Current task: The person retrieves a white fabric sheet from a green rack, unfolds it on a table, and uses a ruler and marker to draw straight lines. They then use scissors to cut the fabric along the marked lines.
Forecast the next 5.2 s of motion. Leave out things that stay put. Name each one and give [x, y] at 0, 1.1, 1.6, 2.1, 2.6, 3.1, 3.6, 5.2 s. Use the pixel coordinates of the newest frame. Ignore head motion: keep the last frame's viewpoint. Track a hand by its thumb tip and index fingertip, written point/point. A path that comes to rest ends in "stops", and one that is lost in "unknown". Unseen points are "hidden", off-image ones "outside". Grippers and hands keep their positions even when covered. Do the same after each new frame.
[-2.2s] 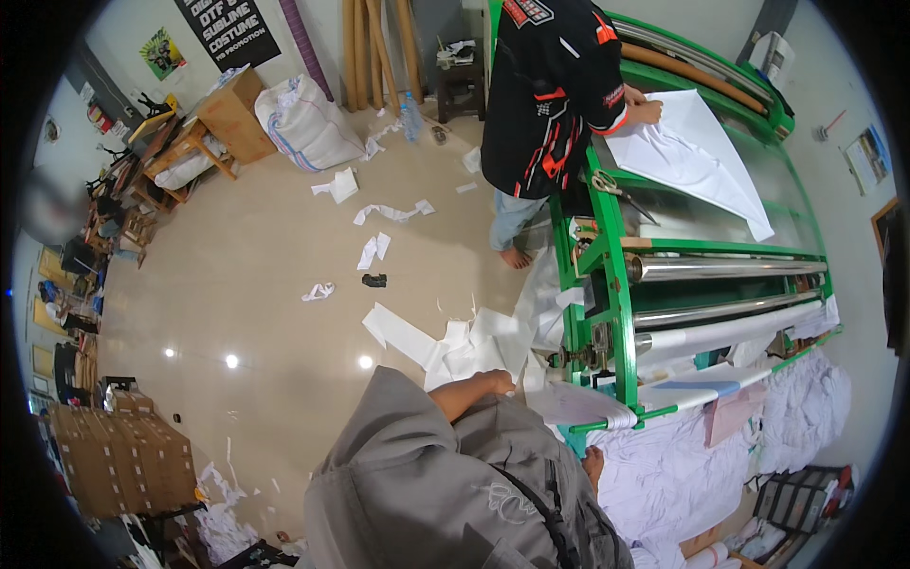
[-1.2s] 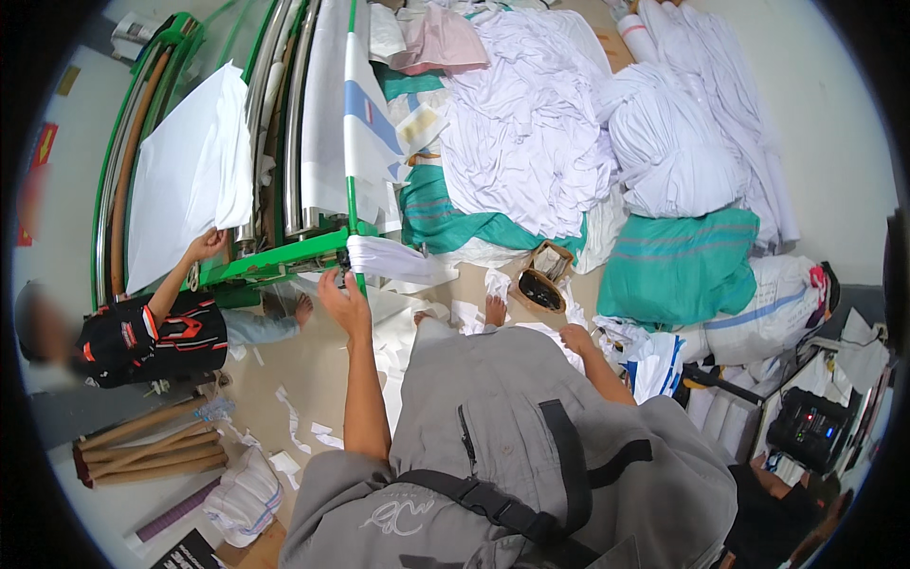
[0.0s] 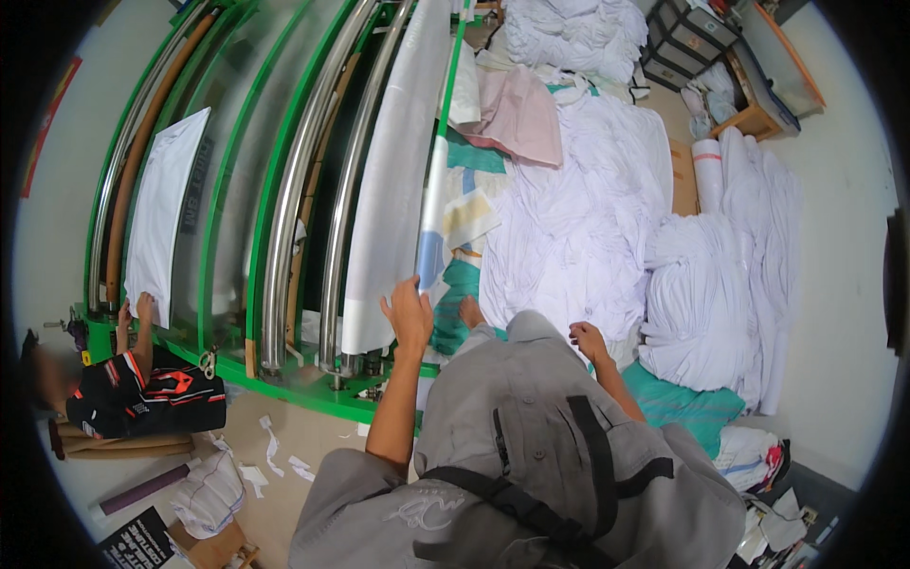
left hand: [425, 296]/[416, 279] [464, 65]/[441, 64] [470, 16]/[456, 20] [475, 3]/[467, 14] [467, 3]/[467, 14] outside outside unknown
right hand: [572, 329]/[568, 329] [573, 116]/[571, 121] [573, 114]/[574, 121] [542, 14]/[543, 24] outside outside outside outside

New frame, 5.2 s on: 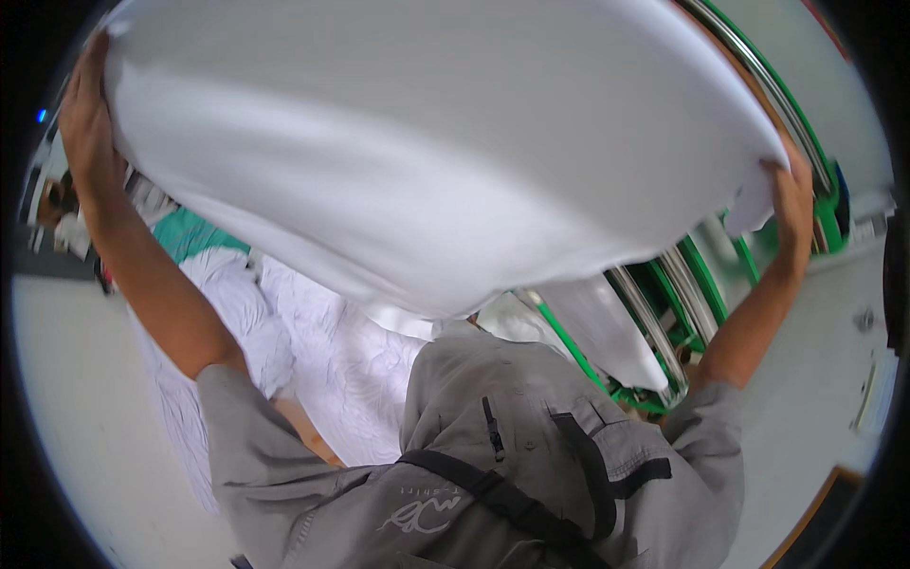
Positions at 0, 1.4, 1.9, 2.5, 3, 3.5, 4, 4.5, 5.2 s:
white fabric sheet: [441, 164] [293, 147] [264, 85] [243, 45] [218, 46] [198, 44] [185, 51] [180, 67] [158, 75]
right hand: [769, 159]/[760, 134] [372, 76]/[380, 75] [270, 33]/[267, 28] [240, 20]/[241, 24] [226, 21]/[226, 22] [204, 18]/[202, 16] [195, 27]/[195, 27] [185, 44]/[188, 45] [144, 66]/[145, 69]

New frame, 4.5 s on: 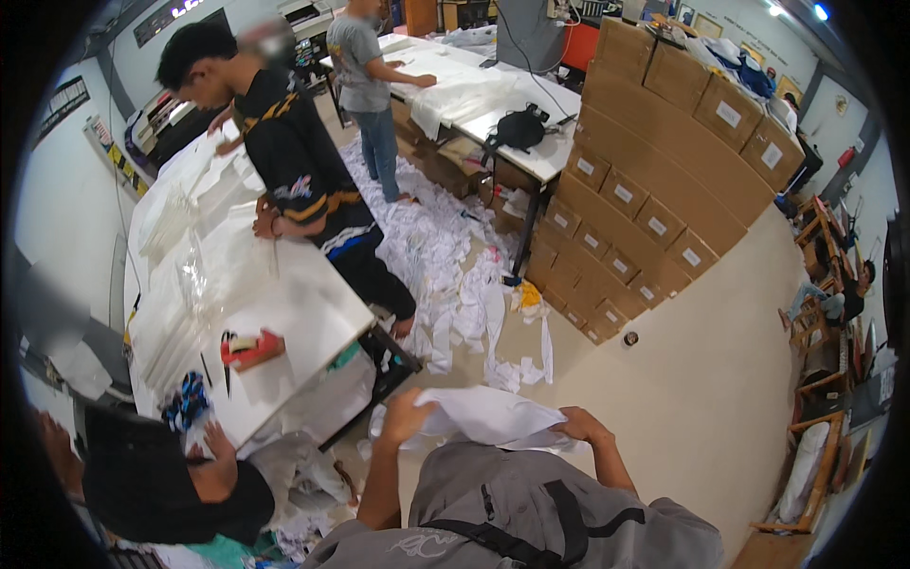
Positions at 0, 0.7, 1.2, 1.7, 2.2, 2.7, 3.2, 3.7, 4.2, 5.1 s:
white fabric sheet: [483, 417] [476, 280] [474, 201] [461, 192] [457, 176] [480, 154] [476, 144] [470, 139] stops
left hand: [435, 404]/[425, 403] [468, 303]/[465, 301] [450, 198]/[447, 208] [446, 182]/[447, 187] [456, 172]/[462, 173] [486, 145]/[494, 150] [486, 138]/[494, 147] stops
right hand: [551, 427]/[555, 416] [475, 277]/[468, 277] [485, 185]/[484, 185] [521, 143]/[523, 146] [554, 86]/[560, 88] [602, 14]/[618, 13] [653, 29]/[679, 36] [652, 39]/[663, 39] [647, 23]/[653, 26] [633, 25]/[637, 26]

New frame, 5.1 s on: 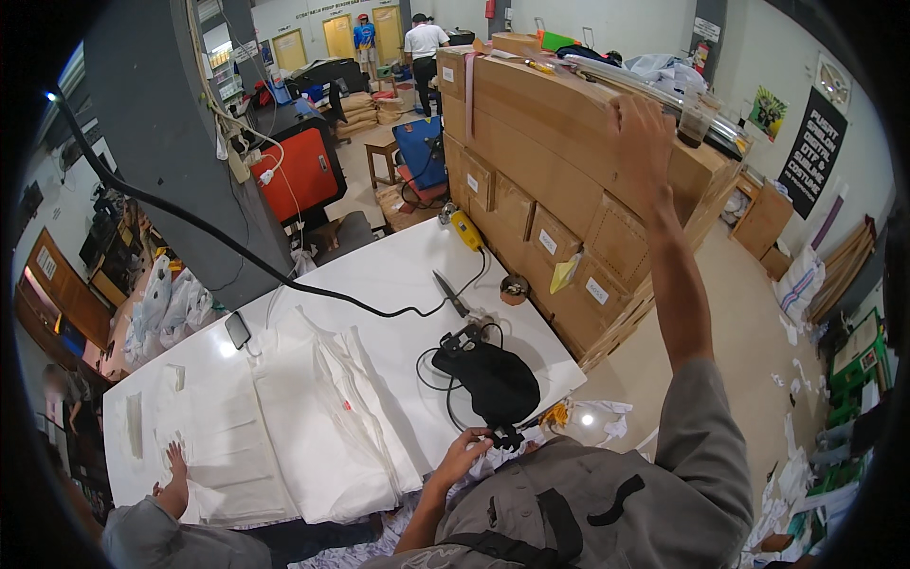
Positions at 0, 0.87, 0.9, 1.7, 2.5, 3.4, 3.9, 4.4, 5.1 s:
white fabric sheet: [488, 461] [484, 456] [486, 457] [505, 486] [500, 480] [452, 547] outside outside outside
long metal ruler: hidden [432, 440] [434, 442] hidden [456, 517] [401, 565] outside outside outside
large scissors with white handles: [458, 304] [458, 304] [458, 304] [454, 303] [459, 309] [463, 438] [375, 562] outside outside
left hand: [489, 440]/[489, 432] [460, 430]/[477, 440] [459, 432]/[476, 442] [462, 495]/[483, 493] [464, 499]/[486, 495] [405, 552]/[429, 545] outside outside outside
right hand: [611, 109]/[615, 108] [509, 416]/[507, 420] [510, 403]/[506, 408] [455, 323]/[461, 304] [480, 315]/[478, 311] [496, 421]/[479, 402] [414, 541]/[420, 532] outside outside

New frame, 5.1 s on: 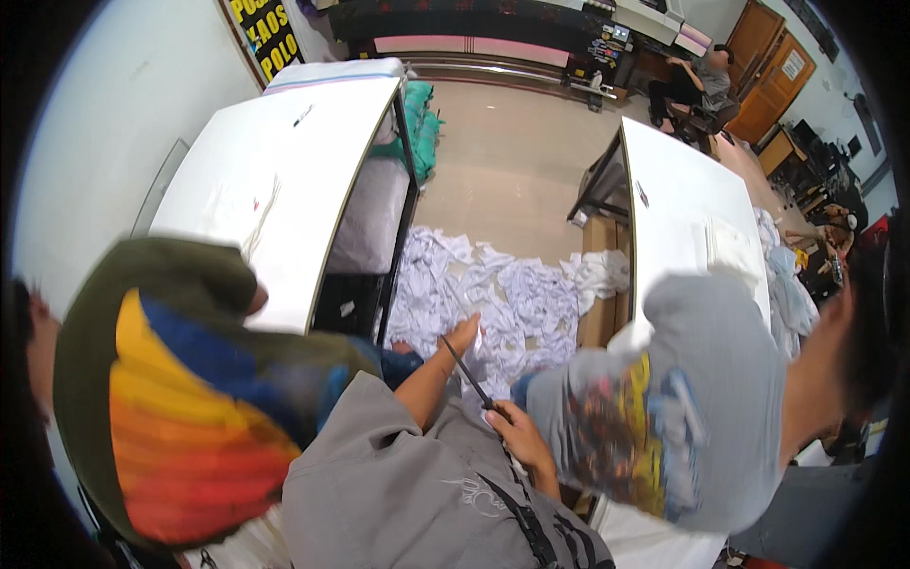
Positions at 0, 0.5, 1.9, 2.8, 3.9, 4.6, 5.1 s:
white fabric sheet: [472, 358] [484, 267] [355, 107] [374, 98] [356, 85] [333, 34] [337, 81]
long metal ruler: [472, 306] [485, 205] [307, 96] [343, 90] [310, 132] [302, 164] [302, 164]
large scissors with white handles: [481, 394] [525, 208] [361, 70] [352, 43] stops
white marker with black cap: [303, 115] [303, 115] [303, 115] [307, 130] [268, 182] stops
left hand: [475, 313]/[484, 333] [506, 228]/[503, 248] [306, 121]/[311, 120] [347, 115]/[350, 115] [305, 154]/[305, 160] [328, 111]/[306, 136] [297, 90]/[299, 95]
right hand: [488, 416]/[486, 411] [522, 264]/[532, 273] [373, 81]/[373, 82] [322, 132]/[313, 134] [337, 67]/[336, 80] [317, 14]/[314, 27] [306, 52]/[311, 57]

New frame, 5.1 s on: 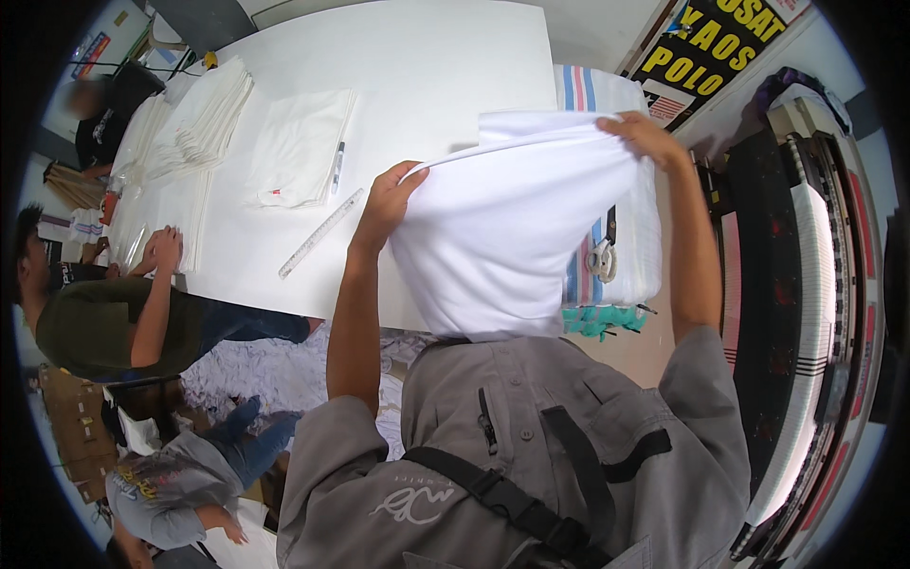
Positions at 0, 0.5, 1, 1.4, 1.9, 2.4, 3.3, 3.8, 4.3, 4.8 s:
white fabric sheet: [505, 228] [505, 271] [500, 240] [480, 174] [509, 145] [459, 101] [486, 203] [484, 189] [479, 166] [470, 230]
left hand: [424, 169]/[434, 170] [465, 235]/[471, 223] [380, 296]/[373, 285] [207, 171]/[210, 140] [105, 211]/[111, 189] [142, 12]/[147, 10] [374, 112]/[375, 113] [380, 79]/[376, 86] [374, 67]/[371, 71] [345, 213]/[343, 211]
right hand: [595, 123]/[607, 133] [490, 237]/[461, 207] [551, 137]/[532, 126] [663, 76]/[643, 51] [750, 173]/[734, 143] [802, 54]/[791, 41] [618, 133]/[617, 131] [629, 109]/[631, 112] [649, 116]/[649, 115] [637, 261]/[635, 257]

